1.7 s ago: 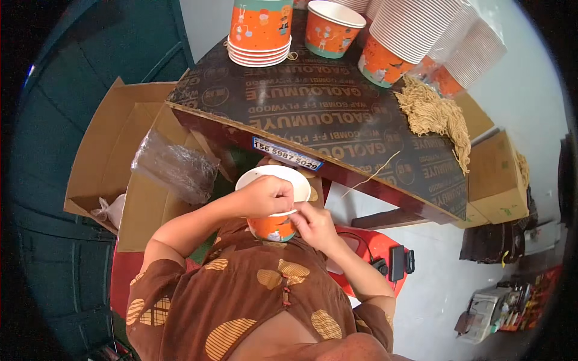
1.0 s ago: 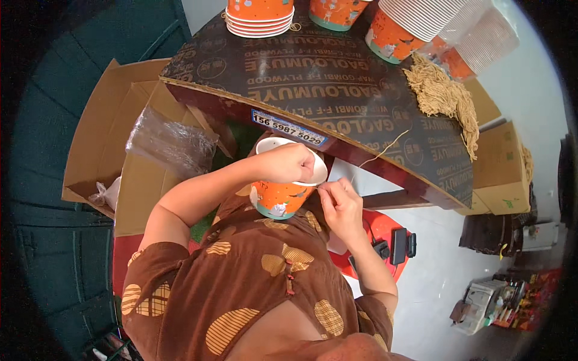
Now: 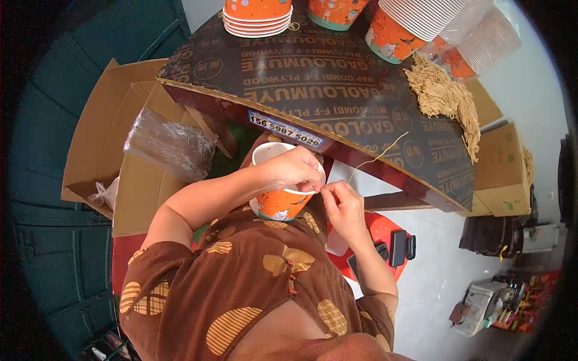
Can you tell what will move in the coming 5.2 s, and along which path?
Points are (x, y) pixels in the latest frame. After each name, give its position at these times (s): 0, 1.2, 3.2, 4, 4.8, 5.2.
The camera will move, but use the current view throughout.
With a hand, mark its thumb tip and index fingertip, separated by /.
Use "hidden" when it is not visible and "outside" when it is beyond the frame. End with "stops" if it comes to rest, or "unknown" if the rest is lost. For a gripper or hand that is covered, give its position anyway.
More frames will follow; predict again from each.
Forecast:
piece of tan twine: (359, 167) (366, 165) (357, 170) (361, 170) (359, 171) (315, 175)
left hand: (318, 182)/(317, 188) (317, 183)/(316, 185) (314, 179)/(315, 177) (318, 182)/(319, 177) (311, 176)/(315, 170) (309, 173)/(313, 168)
right hand: (325, 191)/(328, 192) (333, 182)/(335, 180) (320, 184)/(323, 182) (323, 181)/(322, 177) (315, 183)/(311, 180) (317, 179)/(316, 180)

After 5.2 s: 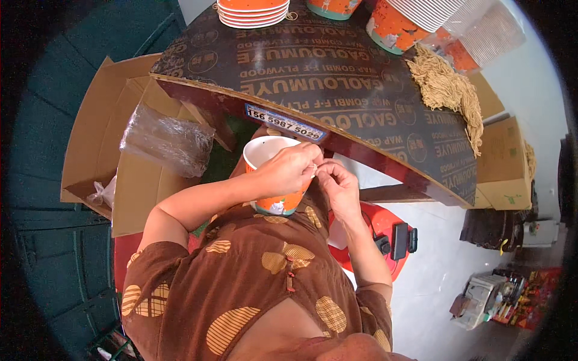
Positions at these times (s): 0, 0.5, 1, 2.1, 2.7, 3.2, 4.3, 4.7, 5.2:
piece of tan twine: (316, 169) (318, 168) (317, 170) (311, 179) (318, 180) (318, 180) (313, 182) stops
left hand: (310, 167)/(313, 162) (309, 169)/(314, 165) (313, 169)/(317, 163) (298, 158)/(292, 158) (310, 177)/(302, 179) (314, 174)/(301, 175) (302, 179)/(300, 179) stops
right hand: (318, 173)/(317, 174) (317, 174)/(315, 172) (319, 173)/(318, 173) (317, 185)/(316, 182) (311, 191)/(314, 187) (317, 192)/(317, 188) (318, 180)/(318, 181) (312, 179)/(315, 180) (314, 182)/(311, 178)

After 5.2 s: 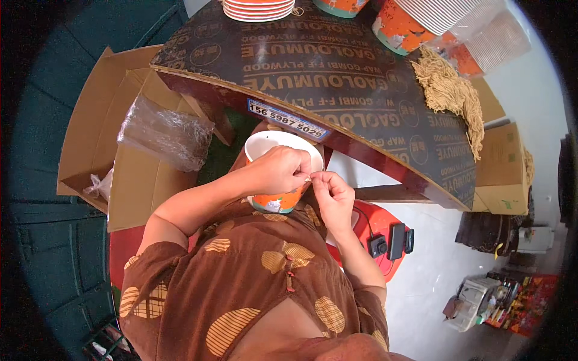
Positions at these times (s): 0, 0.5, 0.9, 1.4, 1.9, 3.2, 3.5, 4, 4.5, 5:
orange paper bucket: (280, 173) (281, 173) (281, 174) (281, 174) (281, 174) (281, 176) (280, 175) (266, 178) (275, 179) (277, 184)
piece of tan twine: (309, 179) (308, 180) (308, 179) (310, 181) (309, 181) (290, 178) (306, 176) (326, 172) (331, 165) (330, 171)
left hand: (302, 176)/(300, 174) (305, 176)/(304, 174) (304, 174)/(304, 173) (301, 177)/(302, 177) (304, 171)/(300, 172) (301, 142)/(307, 140) (252, 111)/(262, 127) (247, 119)/(239, 142) (305, 142)/(284, 147) (290, 160)/(288, 157)
right hand: (314, 180)/(312, 176) (311, 179)/(311, 178) (312, 179)/(310, 179) (313, 178)/(312, 179) (316, 187)/(317, 185) (291, 191)/(297, 177) (310, 190)/(319, 181) (326, 180)/(323, 162) (349, 180)/(339, 168) (337, 182)/(339, 179)

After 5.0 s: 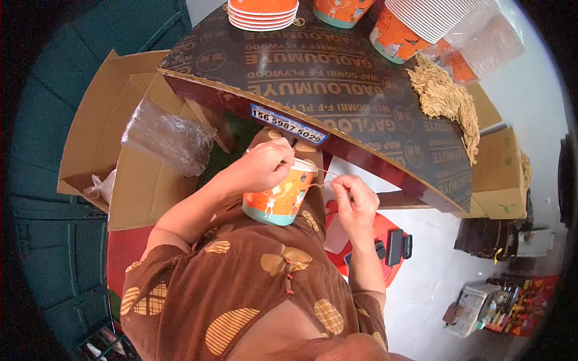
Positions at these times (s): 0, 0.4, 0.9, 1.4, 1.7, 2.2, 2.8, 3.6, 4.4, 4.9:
piece of tan twine: (329, 175) (318, 198) (319, 188) (310, 192) (320, 200) (316, 179) (307, 179) (307, 164) stops
right hand: (335, 185)/(337, 182) (329, 198)/(334, 197) (337, 190)/(339, 175) (328, 198)/(326, 197) (328, 229)/(331, 224) (328, 186)/(326, 183) (312, 186)/(313, 185) (307, 186)/(311, 190) (303, 185)/(307, 186) (304, 183)/(307, 183)

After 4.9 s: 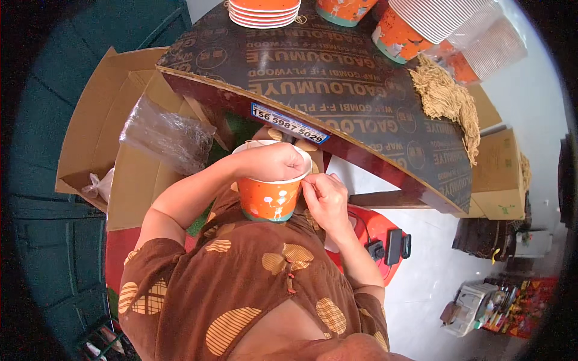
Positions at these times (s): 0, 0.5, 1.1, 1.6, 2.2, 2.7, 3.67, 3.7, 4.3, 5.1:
piece of tan twine: (309, 168) (312, 167) (315, 166) (314, 163) (316, 179) (318, 186) (325, 152) (325, 154) (317, 175) (312, 178)
left hand: (298, 178)/(293, 181) (297, 179)/(292, 180) (303, 169)/(298, 168) (302, 173)/(299, 175) (307, 173)/(307, 174) (314, 175)/(314, 178) (312, 176)/(311, 175) (312, 175)/(310, 175) (314, 178)/(313, 172) (313, 174)/(311, 169)
right hand: (305, 183)/(308, 183) (306, 184)/(309, 184) (315, 181)/(318, 179) (313, 178)/(315, 175) (318, 183)/(323, 181) (327, 188)/(330, 184) (336, 166)/(336, 154) (337, 168)/(338, 158) (321, 177)/(322, 173) (311, 182)/(316, 181)

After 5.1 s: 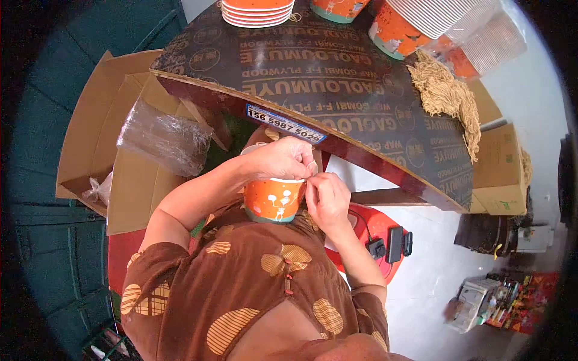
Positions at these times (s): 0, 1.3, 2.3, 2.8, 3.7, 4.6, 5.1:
left hand: (311, 175)/(309, 169) (308, 172)/(305, 169) (306, 168)/(313, 158) (307, 169)/(314, 158) (308, 169)/(318, 156) (296, 165)/(313, 144) (307, 164)/(317, 145)
right hand: (309, 183)/(314, 182) (312, 177)/(313, 179) (312, 171)/(308, 172) (316, 169)/(307, 175) (313, 175)/(314, 179) (318, 189)/(319, 189) (316, 181)/(318, 180)

